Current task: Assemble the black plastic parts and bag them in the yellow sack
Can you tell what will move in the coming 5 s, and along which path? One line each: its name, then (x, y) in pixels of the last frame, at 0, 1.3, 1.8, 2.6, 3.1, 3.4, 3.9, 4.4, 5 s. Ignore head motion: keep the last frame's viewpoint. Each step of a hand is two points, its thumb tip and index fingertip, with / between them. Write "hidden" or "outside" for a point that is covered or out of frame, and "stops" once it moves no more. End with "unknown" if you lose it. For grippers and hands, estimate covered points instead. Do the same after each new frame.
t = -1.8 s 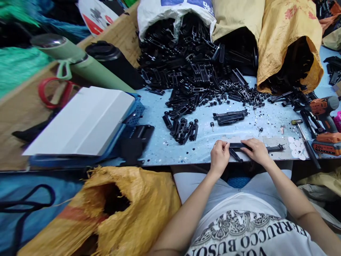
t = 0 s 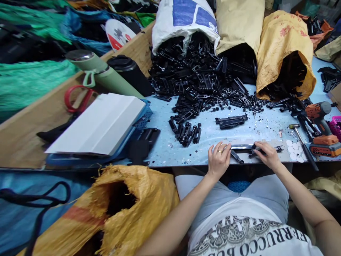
black plastic hinged assembly: (246, 149) (244, 144) (242, 142) (243, 144) (241, 144) (241, 146) (246, 149) (248, 146) (250, 146)
left hand: (230, 151)/(232, 145) (227, 145)/(228, 138) (225, 144)/(226, 136) (229, 145)/(228, 139) (226, 146)/(226, 140) (226, 147)/(226, 141) (236, 151)/(237, 143) (246, 137)/(239, 142) (245, 138)/(238, 143)
right hand: (256, 151)/(253, 144) (250, 153)/(252, 141) (247, 151)/(248, 138) (249, 153)/(251, 141) (247, 155)/(250, 142) (246, 155)/(250, 143) (253, 156)/(253, 145) (258, 152)/(264, 150) (252, 151)/(258, 143)

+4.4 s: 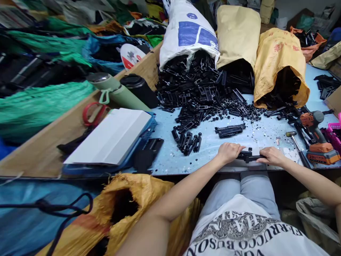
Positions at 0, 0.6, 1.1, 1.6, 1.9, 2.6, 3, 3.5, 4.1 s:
black plastic hinged assembly: (247, 155) (248, 156) (260, 203) (232, 148) (229, 133) (231, 129) stops
black plastic channel piece: hidden hidden hidden (235, 96) (234, 95) (251, 136) (249, 158) (251, 154) (253, 147)
short black plastic link: hidden hidden hidden hidden hidden (210, 122) (232, 148) (241, 145) (244, 145)
left hand: (244, 147)/(238, 151) (243, 148)/(237, 152) (233, 195)/(250, 186) (236, 151)/(238, 142) (225, 121)/(222, 113) (214, 123)/(213, 122) (235, 150)/(233, 150) (245, 148)/(241, 142) (244, 149)/(246, 142)
right hand: (256, 161)/(262, 158) (250, 160)/(256, 152) (266, 184)/(248, 184) (236, 106)/(237, 103) (236, 99)/(237, 96) (247, 141)/(246, 133) (247, 163)/(245, 154) (249, 142)/(244, 140) (249, 150)/(246, 140)

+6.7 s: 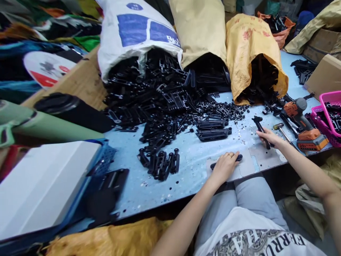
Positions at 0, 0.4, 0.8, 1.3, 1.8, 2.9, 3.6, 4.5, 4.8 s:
black plastic channel piece: (226, 162) (226, 161) (227, 161) (232, 159) (235, 159) (232, 159) (235, 158) (246, 218) (244, 195)
long black plastic arm: (262, 132) (256, 164) (253, 162) (255, 159) (260, 157) (258, 158) (258, 158) (263, 213) hidden
left hand: (236, 163)/(238, 154) (238, 160)/(240, 154) (247, 169)/(241, 154) (249, 159)/(245, 148) (235, 127)/(236, 125) (220, 166)/(218, 158) (226, 165)/(227, 158) (224, 222)/(239, 212) (222, 208)/(233, 173)
right hand: (257, 133)/(257, 133) (254, 169)/(256, 162) (252, 165)/(254, 160) (255, 162)/(258, 158) (249, 112)/(247, 108) (237, 162)/(232, 153) (254, 163)/(250, 152) (261, 224)/(258, 206) (236, 170)/(224, 162)

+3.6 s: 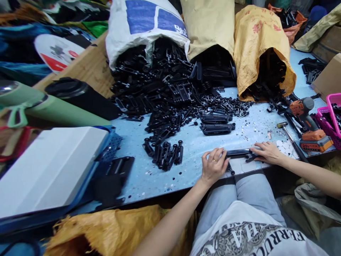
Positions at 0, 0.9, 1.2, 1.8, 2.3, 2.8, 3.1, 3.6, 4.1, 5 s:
black plastic channel piece: (237, 154) (248, 213) (247, 190) (218, 139) stops
long black plastic arm: (260, 156) (265, 209) hidden hidden hidden hidden hidden hidden hidden hidden
black plastic channel piece: hidden hidden hidden (213, 94) (235, 133) (241, 161) (246, 152) (246, 151) (240, 149) (237, 162)
short black plastic link: hidden hidden hidden hidden (193, 99) (221, 149) (224, 155) (235, 156) (233, 148) hidden
left hand: (229, 160)/(230, 153) (229, 214)/(242, 206) (226, 201)/(238, 168) (206, 108)/(201, 108) (194, 101)/(194, 101) (222, 149)/(222, 154) (225, 156)/(225, 158) (236, 159)/(238, 148) (232, 152)/(234, 142) (234, 161)/(240, 156)
right hand: (256, 160)/(253, 149) (264, 219)/(260, 202) (239, 166)/(228, 157) (212, 98)/(215, 94) (243, 134)/(242, 128) (241, 149)/(250, 135) (242, 148)/(245, 139) (241, 157)/(237, 143) (236, 155)/(235, 140) (270, 109)/(271, 109)

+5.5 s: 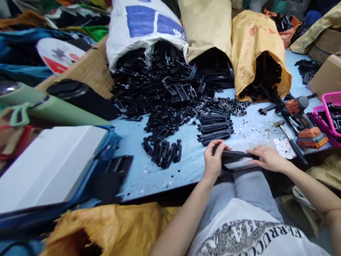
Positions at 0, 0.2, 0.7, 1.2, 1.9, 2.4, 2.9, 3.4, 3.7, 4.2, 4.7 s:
black plastic channel piece: (230, 154) (230, 159) (227, 159) (227, 158) (236, 154) (236, 154) (238, 153) (237, 153) (240, 153) (239, 154) (231, 151)
long black plastic arm: (253, 156) (252, 162) (252, 160) (252, 155) (259, 155) (259, 155) (259, 155) (258, 156) (261, 153) (260, 153) (254, 147)
left hand: (225, 145)/(226, 140) (238, 150)/(239, 140) (247, 166)/(242, 150) (247, 162)/(243, 151) (243, 117)/(245, 116) (221, 141)/(221, 139) (222, 155)/(225, 151) (226, 158)/(228, 152) (251, 161)/(246, 150) (250, 161)/(246, 151) (243, 157)/(241, 145)
right hand: (249, 164)/(246, 155) (251, 168)/(251, 161) (252, 162)/(255, 158) (251, 158)/(254, 154) (248, 108)/(244, 103) (251, 120)/(250, 119) (251, 147)/(251, 146) (250, 153)/(248, 150) (253, 158)/(249, 148) (255, 158)/(248, 149) (287, 136)/(285, 135)

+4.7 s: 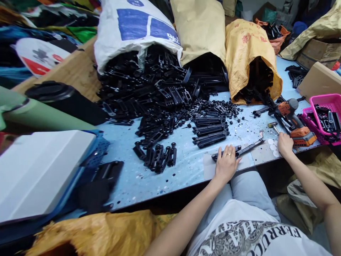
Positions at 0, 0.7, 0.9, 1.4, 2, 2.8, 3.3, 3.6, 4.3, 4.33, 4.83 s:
black plastic channel piece: (227, 153) (227, 152) (230, 152) (237, 202) (235, 175) (253, 202) (206, 149) (205, 148) (204, 152) stops
long black plastic arm: (250, 147) (250, 147) (248, 148) (252, 198) (252, 170) hidden hidden hidden hidden hidden hidden
small hammer with black handle: (282, 139) (275, 135) (277, 137) stops
black plastic channel piece: hidden hidden hidden hidden hidden hidden hidden hidden (210, 104) (212, 106) (236, 159)
short black plastic link: hidden hidden hidden hidden hidden hidden hidden hidden (157, 95) (158, 95) (158, 107)
left hand: (239, 158)/(237, 147) (234, 159)/(234, 149) (233, 159)/(231, 149) (228, 179)/(229, 185) (229, 163)/(227, 177) (242, 218)/(246, 186) (214, 151)/(215, 140) (208, 144)/(205, 132) (164, 95)/(154, 97) (165, 95)/(155, 97) (166, 103)/(157, 103)
right hand: (281, 136)/(279, 135) (267, 133)/(269, 135) (252, 147)/(255, 138) (258, 199)/(259, 179) (249, 166)/(251, 172) (247, 177)/(232, 171) (212, 116)/(214, 110) (206, 96)/(208, 93) (219, 102)/(219, 104) (221, 105)/(221, 107) (242, 151)/(241, 152)

